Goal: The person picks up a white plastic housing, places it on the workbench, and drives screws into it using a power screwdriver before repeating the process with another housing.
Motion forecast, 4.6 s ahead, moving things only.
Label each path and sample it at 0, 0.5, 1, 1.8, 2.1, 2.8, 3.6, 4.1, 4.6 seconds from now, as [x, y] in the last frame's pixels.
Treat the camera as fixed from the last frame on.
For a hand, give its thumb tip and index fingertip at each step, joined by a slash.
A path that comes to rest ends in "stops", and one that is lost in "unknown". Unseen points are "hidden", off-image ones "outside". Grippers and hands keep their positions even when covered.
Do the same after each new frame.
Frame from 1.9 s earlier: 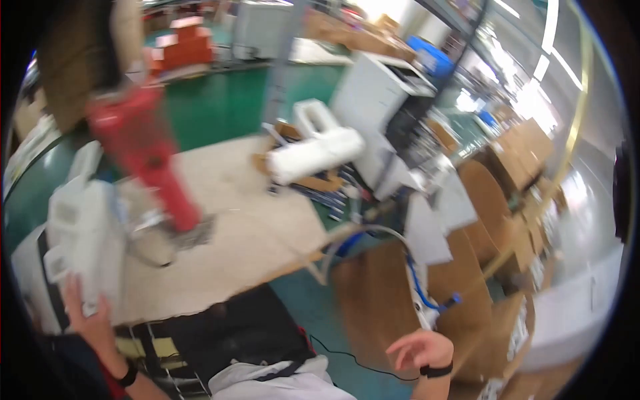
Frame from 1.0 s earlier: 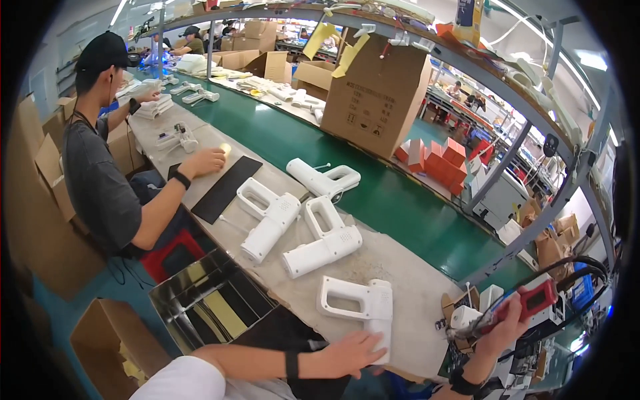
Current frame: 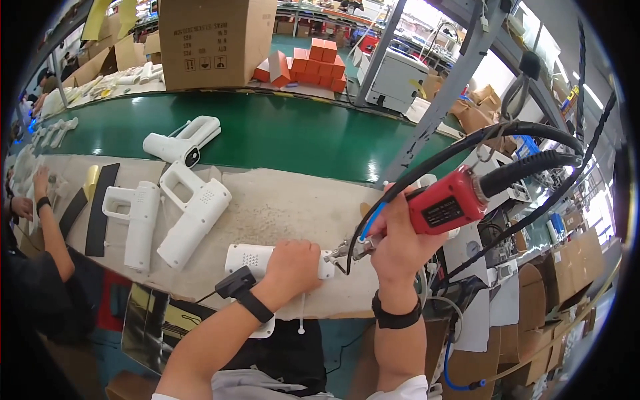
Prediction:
red power screwdriver: [425, 210] [391, 205] [413, 217] [373, 166] [345, 172] [360, 205] [351, 162] [397, 173] [324, 187]
white plastic housing: [270, 266] [271, 265] [272, 258] [281, 264] [279, 264] [289, 254] [300, 261] stops
left hand: [321, 279]/[308, 255] [318, 278]/[309, 256] [317, 271]/[309, 249] [289, 284]/[272, 244] [290, 285]/[272, 249] [291, 266]/[277, 236] [291, 279]/[272, 237] [297, 268]/[271, 227] [294, 277]/[272, 226]
right hand: [396, 189]/[402, 184] [370, 192]/[369, 192] [378, 205]/[386, 201] [312, 150]/[310, 152] [295, 164]/[296, 166] [304, 199]/[309, 195] [283, 145]/[283, 152] [319, 150]/[316, 150] [264, 179]/[267, 178]

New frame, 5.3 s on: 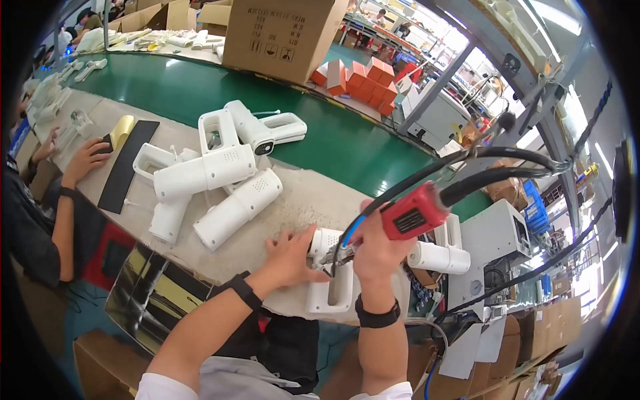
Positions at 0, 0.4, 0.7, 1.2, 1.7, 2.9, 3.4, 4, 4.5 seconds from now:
red power screwdriver: [400, 219] [479, 245] [453, 244] [475, 259] [400, 232] [369, 163] [369, 163] [424, 188] [455, 241]
white plastic housing: [335, 258] [340, 230] [337, 223] [338, 223] [336, 221] [359, 388] hidden hidden hidden
left hand: [329, 283]/[315, 229] [327, 255]/[309, 208] [325, 248]/[308, 204] [325, 249]/[308, 206] [326, 247]/[310, 206] [279, 326]/[291, 285] [262, 312]/[265, 267] [264, 267]/[267, 217] [287, 189]/[289, 160]
right hand: [374, 202]/[372, 207] [458, 223]/[455, 218] [434, 226]/[427, 222] [439, 236]/[442, 229] [366, 220]/[368, 218] outside/[390, 398] outside [398, 205]/[429, 186] [437, 226]/[448, 218]

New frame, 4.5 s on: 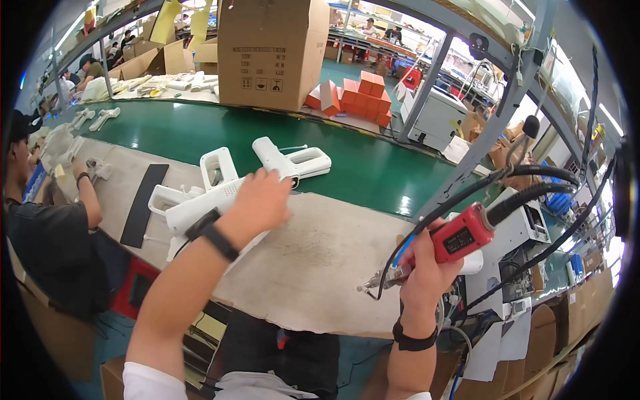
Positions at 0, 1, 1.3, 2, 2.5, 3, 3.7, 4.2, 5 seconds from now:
red power screwdriver: [445, 243] [467, 284] [491, 283] [485, 270] [439, 233] [459, 246] [418, 248] [417, 251] [390, 203]
white plastic housing: [285, 163] [302, 167] [305, 273] [300, 274] [302, 277] [303, 271] [302, 279] [304, 275] [307, 276]
left hand: [282, 213]/[281, 186] [323, 184]/[330, 166] [303, 309]/[318, 305] [338, 293]/[335, 270] [341, 300]/[339, 278] [344, 288]/[339, 267] [321, 290]/[319, 253] [304, 289]/[294, 255] [309, 295]/[298, 261]
right hand: [419, 230]/[431, 220] [446, 271]/[453, 268] [478, 271]/[482, 266] [460, 251]/[466, 249] [414, 221]/[414, 219] [426, 228]/[431, 223] [397, 233]/[397, 233] [461, 212]/[442, 205] [354, 188]/[354, 186]

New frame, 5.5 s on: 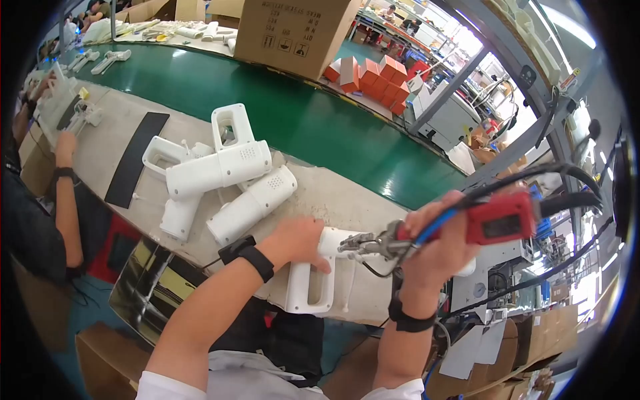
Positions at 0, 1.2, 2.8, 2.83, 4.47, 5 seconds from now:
red power screwdriver: [470, 222] [428, 195] [467, 237] [466, 236] [418, 238] [438, 240]
white plastic housing: [325, 253] [342, 265] hidden hidden [350, 224] [347, 221]
left hand: [325, 270]/[313, 235] [332, 288]/[316, 234] unknown
right hand: [442, 198]/[440, 194] [416, 173]/[408, 172] [465, 222]/[457, 214] [467, 221]/[458, 214] [413, 234]/[413, 231] [408, 232]/[408, 224]

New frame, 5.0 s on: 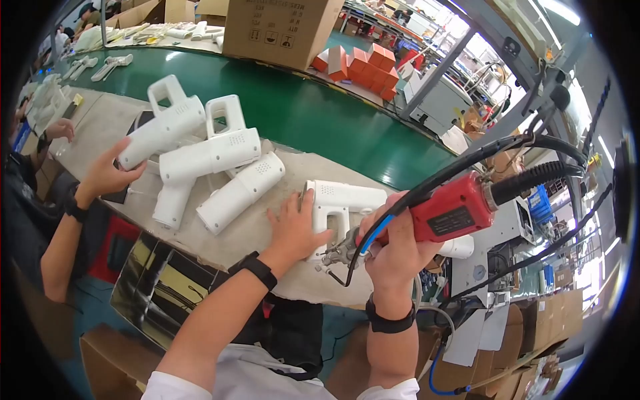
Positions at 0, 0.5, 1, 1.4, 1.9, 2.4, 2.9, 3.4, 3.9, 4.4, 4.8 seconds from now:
red power screwdriver: [430, 217] [468, 216] [442, 176] [442, 176] [442, 176] [442, 176] [464, 220] [484, 254] [495, 256] [460, 221] [437, 212]
white plastic housing: [338, 204] [336, 205] [282, 279] [392, 388] hidden hidden hidden hidden hidden hidden hidden
white plastic housing: [215, 150] [215, 150] [215, 150] [215, 150] [215, 150] [236, 142] [313, 217] [329, 238] [315, 241] [309, 244] [308, 243]
left hand: [327, 232]/[306, 190] [323, 229]/[306, 186] [222, 302]/[218, 235] [169, 177]/[182, 134] [158, 157]/[178, 123] [180, 182]/[197, 138] [260, 254]/[276, 225] [330, 301]/[366, 272] [356, 264]/[348, 240] [355, 268]/[343, 242] [351, 264]/[344, 241]
right hand: [392, 203]/[392, 195] [447, 200]/[442, 191] [340, 318]/[350, 284] outside/[419, 391] outside [395, 290]/[455, 252] [457, 212]/[461, 200] [484, 249]/[483, 240] [490, 237]/[488, 231] [451, 199]/[453, 200] [431, 200]/[433, 200]

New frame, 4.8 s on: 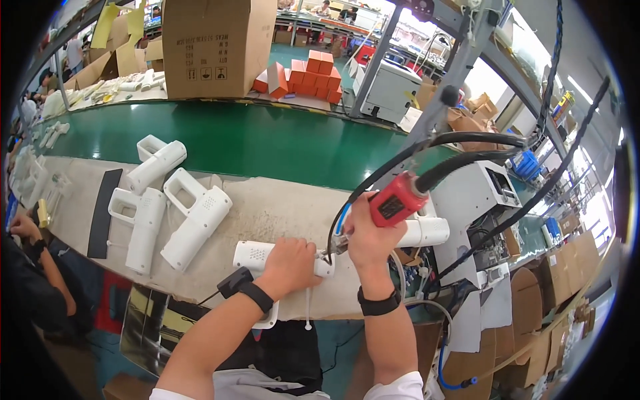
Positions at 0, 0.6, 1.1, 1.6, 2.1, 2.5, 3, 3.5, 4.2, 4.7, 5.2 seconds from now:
red power screwdriver: [385, 207] [389, 218] [429, 188] [391, 182] [378, 182] [338, 184] [388, 199] [397, 200] [357, 169] [327, 176] [376, 199]
white plastic housing: [274, 264] [274, 256] [295, 260] [298, 262] [293, 261] [287, 261] [294, 250] [294, 252] [300, 261] [301, 264] [301, 258]
left hand: [318, 277]/[306, 255] [316, 272]/[308, 247] [291, 277]/[280, 248] [296, 279]/[284, 248] [296, 279]/[280, 246] [297, 282]/[276, 247] [289, 261]/[278, 238] [284, 270]/[266, 237] [288, 275]/[272, 234] [290, 277]/[273, 238] [293, 272]/[272, 231]
right hand: [366, 198]/[369, 197] [364, 208]/[368, 208] [396, 171]/[395, 166] [363, 164]/[359, 161] [338, 162]/[336, 162] [304, 179]/[307, 178] [348, 185]/[345, 184] [364, 187]/[366, 182] [317, 154]/[318, 153] [290, 163]/[288, 163] [315, 179]/[316, 176]

